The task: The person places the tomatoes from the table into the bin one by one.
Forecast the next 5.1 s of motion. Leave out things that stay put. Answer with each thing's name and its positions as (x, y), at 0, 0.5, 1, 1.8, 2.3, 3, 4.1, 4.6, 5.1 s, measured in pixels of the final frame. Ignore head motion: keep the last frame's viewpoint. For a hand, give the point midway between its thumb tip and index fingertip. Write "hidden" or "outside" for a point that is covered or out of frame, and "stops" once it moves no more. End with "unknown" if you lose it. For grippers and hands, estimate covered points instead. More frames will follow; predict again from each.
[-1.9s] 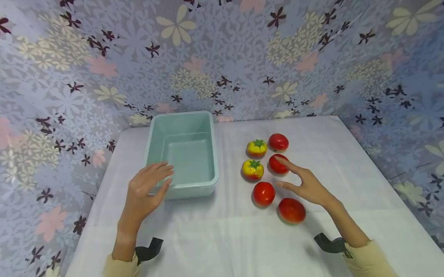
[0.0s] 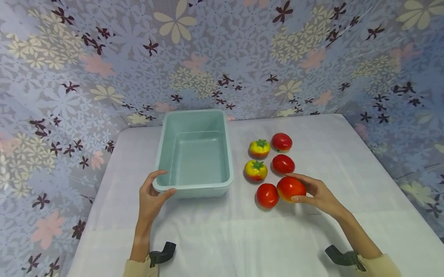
red and yellow tomato: (291, 189) (263, 161) (229, 145) (212, 156) (192, 169) stops
red and yellow tomato: (267, 196) (267, 196) (267, 196) (267, 196) (267, 196) (267, 196) (270, 191) (270, 190) (269, 179)
right hand: (294, 185) (267, 158) (233, 141) (219, 140) (241, 152) (260, 163) (271, 191) (273, 190) (272, 177)

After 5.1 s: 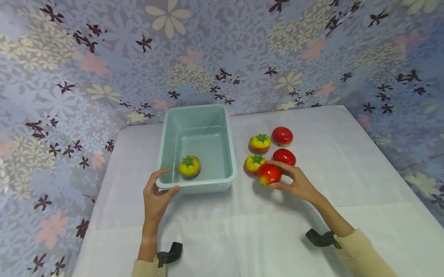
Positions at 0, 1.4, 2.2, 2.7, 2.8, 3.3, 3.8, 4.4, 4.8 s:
red and yellow tomato: (269, 175) (214, 142) (210, 175) stops
red and yellow tomato: (255, 165) (255, 165) (255, 165) (255, 165) (255, 165) (255, 165) (258, 162) (250, 161) (251, 151)
right hand: (273, 172) (219, 139) (223, 142) (254, 147) (258, 149) (265, 159) (259, 166) (257, 162) (259, 152)

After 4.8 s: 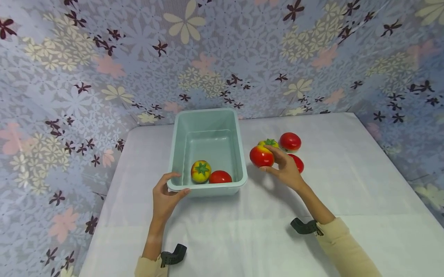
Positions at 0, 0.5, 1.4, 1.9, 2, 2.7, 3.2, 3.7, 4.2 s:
red and yellow tomato: (262, 156) (251, 144) (227, 144) (221, 158) (197, 155) stops
right hand: (268, 157) (259, 142) (238, 141) (238, 144) (239, 144) (251, 146) (267, 150) (281, 154) (291, 159)

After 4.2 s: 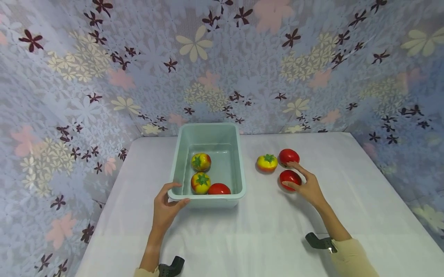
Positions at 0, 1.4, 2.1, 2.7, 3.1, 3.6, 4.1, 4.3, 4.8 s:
red and yellow tomato: (290, 180) (289, 177) (268, 163) (247, 155) (233, 155) (227, 158) (221, 164) stops
right hand: (290, 172) (292, 173) (272, 159) (253, 149) (238, 151) (231, 155) (241, 153) (246, 152) (266, 152)

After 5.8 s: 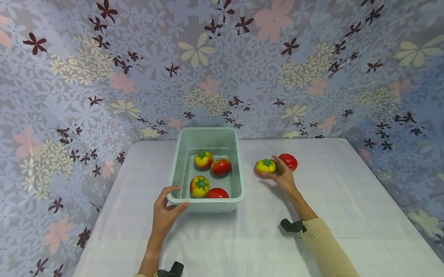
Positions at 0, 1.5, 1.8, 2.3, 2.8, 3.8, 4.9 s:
red and yellow tomato: (265, 167) (265, 168) (262, 163) (248, 151) (235, 153) (225, 161) (219, 175)
right hand: (273, 164) (273, 166) (271, 161) (259, 149) (246, 152) (235, 159) (244, 160)

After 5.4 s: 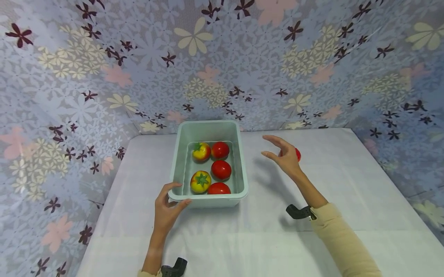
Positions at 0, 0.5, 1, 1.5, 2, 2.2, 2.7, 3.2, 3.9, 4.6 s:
red and yellow tomato: (297, 155) (297, 155) (297, 155) (297, 155) (289, 154) (288, 152) (276, 144) (254, 141) (232, 149) (223, 166)
right hand: (269, 145) (295, 139) (301, 142) (299, 152) (298, 153) (298, 151) (287, 144) (265, 140) (244, 148) (243, 151)

